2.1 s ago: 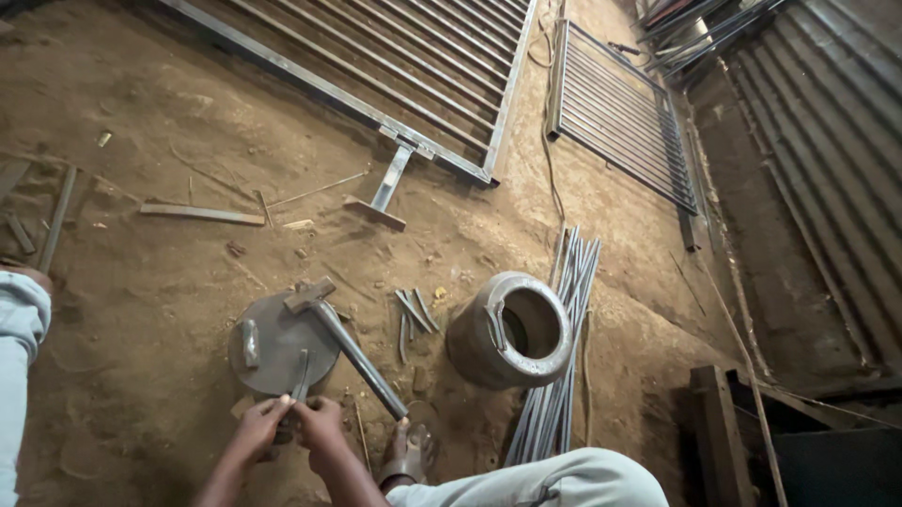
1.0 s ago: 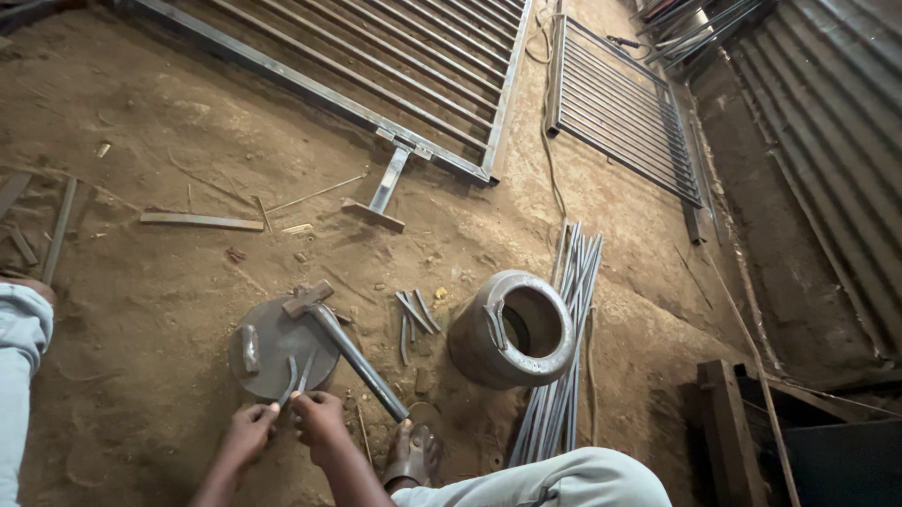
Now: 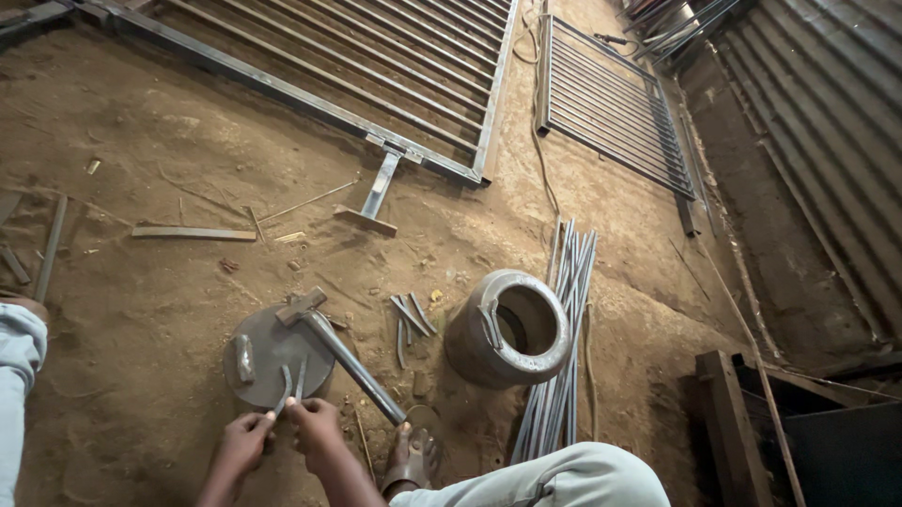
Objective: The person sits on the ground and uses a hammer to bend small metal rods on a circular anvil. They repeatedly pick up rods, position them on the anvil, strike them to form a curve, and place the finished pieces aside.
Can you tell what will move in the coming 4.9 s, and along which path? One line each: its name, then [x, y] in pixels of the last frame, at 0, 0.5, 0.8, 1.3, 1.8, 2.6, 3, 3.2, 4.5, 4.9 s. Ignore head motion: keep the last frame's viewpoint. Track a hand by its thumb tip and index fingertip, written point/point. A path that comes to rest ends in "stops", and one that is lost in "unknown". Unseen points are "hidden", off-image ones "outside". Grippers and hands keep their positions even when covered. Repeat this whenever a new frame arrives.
short curved metal rod: [286, 392] [289, 384] [284, 380] [285, 366] stops
short curved metal rod: [300, 382] [298, 385] [298, 376] [298, 363] stops
left hand: [273, 412]/[276, 423] [283, 404]/[288, 414] [288, 393]/[277, 404] [284, 392]/[289, 389] [282, 393]/[289, 389] [279, 394]/[286, 387] [278, 392]/[287, 387] [277, 391]/[287, 388] [268, 385]/[270, 389] [269, 386]/[273, 390]
right hand: [288, 402]/[289, 410] [287, 405]/[289, 409] [295, 398]/[295, 403] [293, 386]/[289, 384] [293, 384]/[292, 383] [292, 383]/[291, 383] [292, 383]/[291, 383] [293, 384]/[292, 384] [296, 377]/[296, 384] [298, 377]/[296, 382]

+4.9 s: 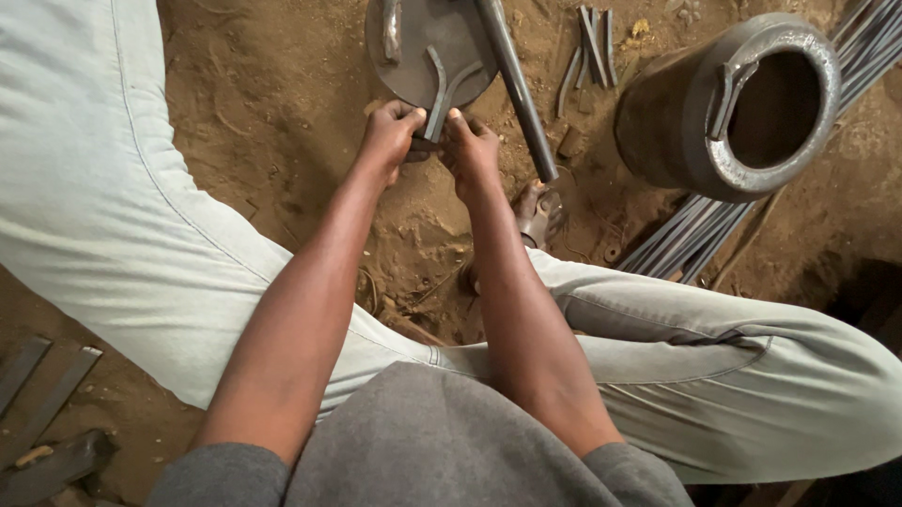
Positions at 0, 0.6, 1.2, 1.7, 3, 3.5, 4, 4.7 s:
short curved metal rod: [440, 90] [437, 90] [440, 89] [437, 88] [436, 90] [433, 85] [443, 119] [431, 177]
short curved metal rod: [451, 89] [449, 90] [448, 89] [447, 88] [445, 89] [455, 90] [469, 59] [434, 57]
left hand: [422, 110]/[424, 116] [429, 118]/[427, 118] [434, 119]/[432, 121] [434, 116]/[429, 117] [426, 111]/[431, 95] [413, 103]/[419, 104] [429, 147]/[433, 149] [412, 107]/[403, 85]
right hand: [453, 113]/[448, 118] [448, 116]/[442, 117] [445, 116]/[442, 115] [450, 111]/[445, 119] [447, 110]/[451, 90] [465, 108]/[458, 119] [471, 88]/[461, 94] [422, 68]/[426, 75]

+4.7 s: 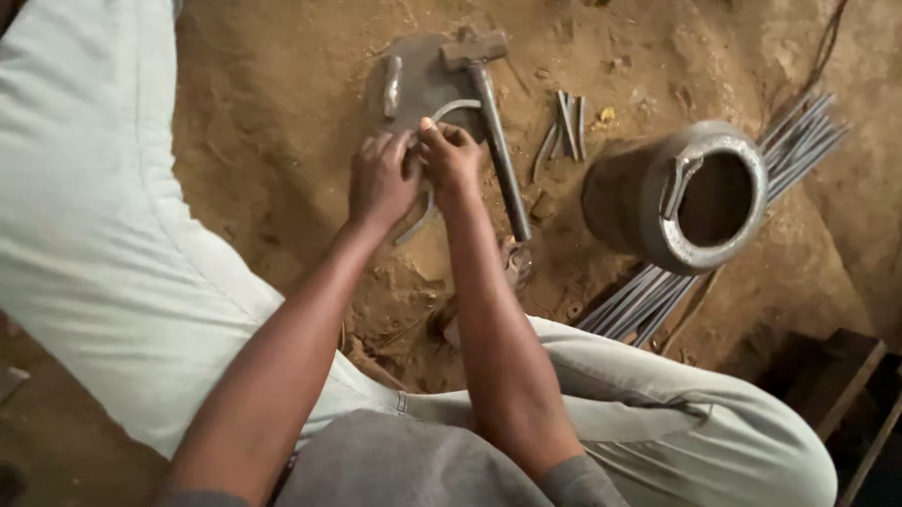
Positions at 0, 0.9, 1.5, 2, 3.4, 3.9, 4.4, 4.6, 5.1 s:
sledge hammer with metal handle: [496, 137] [512, 156] [518, 162] [489, 153] [472, 164] [476, 161] [500, 138] [478, 174] [524, 151]
short curved metal rod: [443, 111] [426, 112] [435, 116] [432, 114] [429, 117] [426, 112] [425, 110] [429, 129] [430, 113]
left hand: [416, 153]/[411, 131] [419, 140]/[413, 129] [423, 137]/[414, 131] [418, 138]/[412, 139] [420, 140]/[416, 144] [417, 138]/[410, 142] [417, 133]/[414, 139] [413, 129]/[412, 132] [420, 134]/[416, 137]
right hand: [429, 117]/[430, 123] [514, 129]/[499, 141] [492, 174]/[499, 168] [476, 155]/[474, 166] [460, 158]/[459, 182] [467, 161]/[458, 178] [483, 140]/[478, 154] [470, 160]/[462, 179] [518, 152]/[500, 164]

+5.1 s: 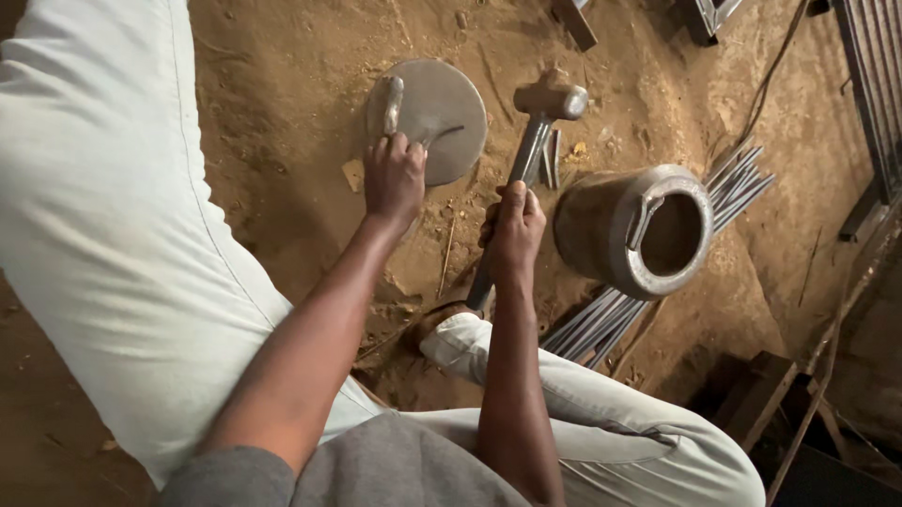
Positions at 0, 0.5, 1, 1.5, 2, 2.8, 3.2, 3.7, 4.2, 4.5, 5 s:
sledge hammer with metal handle: [519, 183] [516, 180] [498, 177] [574, 164] [546, 170] [509, 166] [550, 173] [478, 211] [467, 199] [464, 201] [546, 158]
short curved metal rod: [434, 137] [440, 145] [442, 138] [440, 134] [440, 135] [451, 131] [446, 132] [446, 128] [435, 124] [437, 124] [443, 121]
right hand: [520, 185]/[500, 194] [515, 185]/[493, 195] [495, 188]/[479, 193] [553, 182]/[539, 179] [534, 181]/[519, 187] [503, 172]/[493, 184] [529, 188]/[514, 200] [475, 197]/[469, 219] [464, 190]/[455, 214] [462, 189]/[453, 213] [522, 175]/[505, 185]

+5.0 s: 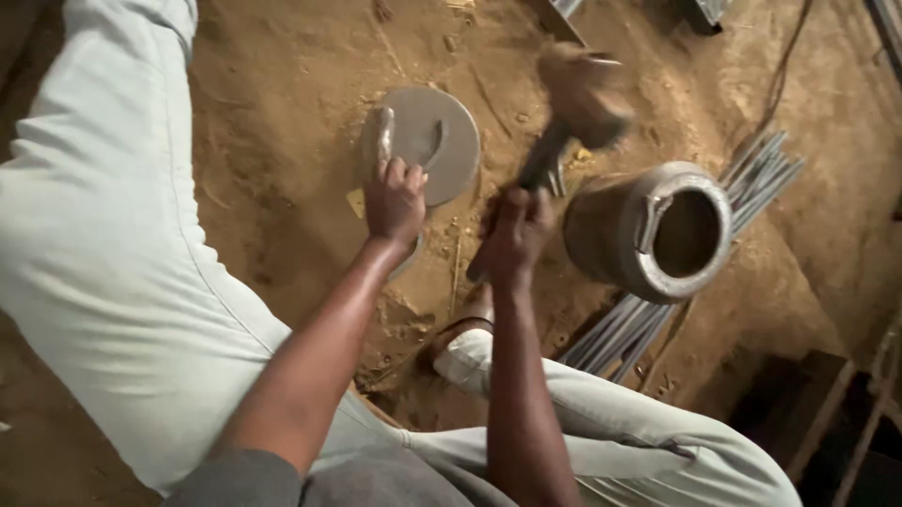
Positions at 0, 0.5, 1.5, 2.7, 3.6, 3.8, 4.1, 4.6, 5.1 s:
sledge hammer with metal handle: [536, 172] [479, 187] [476, 227] [483, 232] [495, 219] [500, 198] [505, 205] [476, 223] [545, 213]
short curved metal rod: [435, 149] [432, 144] hidden [429, 209] [443, 201] [443, 179] [450, 180] [442, 169] [450, 170]
left hand: [424, 180]/[418, 180] [414, 191]/[417, 185] [423, 201]/[420, 197] [431, 160]/[443, 137] [418, 206]/[411, 200] [421, 200]/[412, 204] [431, 190]/[424, 191] [431, 182]/[426, 186] [430, 180]/[425, 183]
right hand: [514, 192]/[500, 203] [476, 189]/[471, 209] [473, 211]/[463, 232] [492, 207]/[474, 221] [496, 211]/[481, 222] [496, 204]/[486, 222] [501, 208]/[488, 215] [473, 225]/[472, 242] [530, 224]/[523, 221]

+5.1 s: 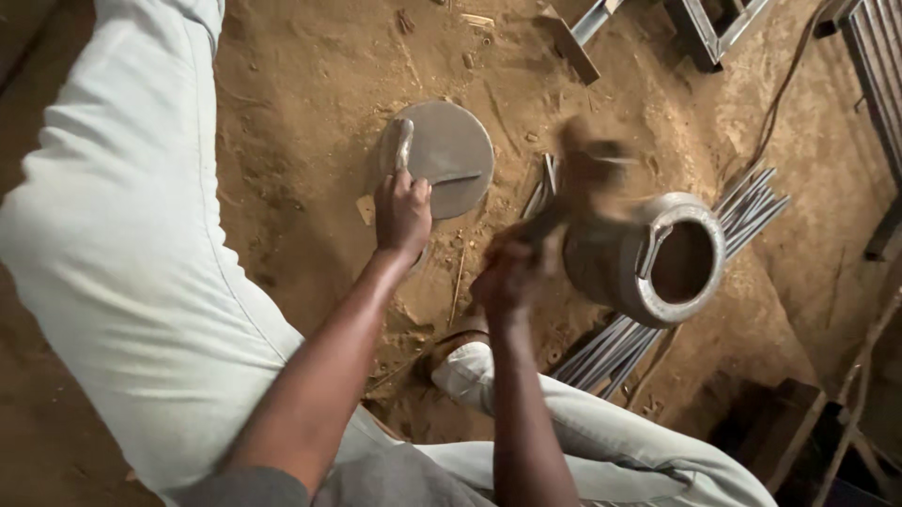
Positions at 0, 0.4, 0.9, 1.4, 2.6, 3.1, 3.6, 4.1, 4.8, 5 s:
sledge hammer with metal handle: [538, 228] [561, 218] [510, 206] [468, 220] [475, 233] stops
short curved metal rod: [447, 180] [442, 183] [435, 170] [432, 183] [464, 264] [450, 252] [416, 227] [392, 212] [422, 211] [418, 213]
left hand: [427, 189]/[422, 192] [419, 190]/[414, 193] [421, 189]/[414, 193] [417, 189]/[409, 192] [454, 269]/[460, 276] [438, 269]/[441, 265] [387, 204]/[381, 208] [389, 193]/[381, 174] [404, 217]/[404, 206] [410, 212]/[413, 211]
right hand: [524, 238]/[517, 234] [549, 228]/[530, 232] [510, 218]/[494, 232] [465, 217]/[460, 234] [495, 222]/[475, 207] [477, 224]/[467, 205] [455, 229]/[459, 214] [392, 255]/[394, 231] [442, 226]/[445, 221] [450, 226]/[457, 226]

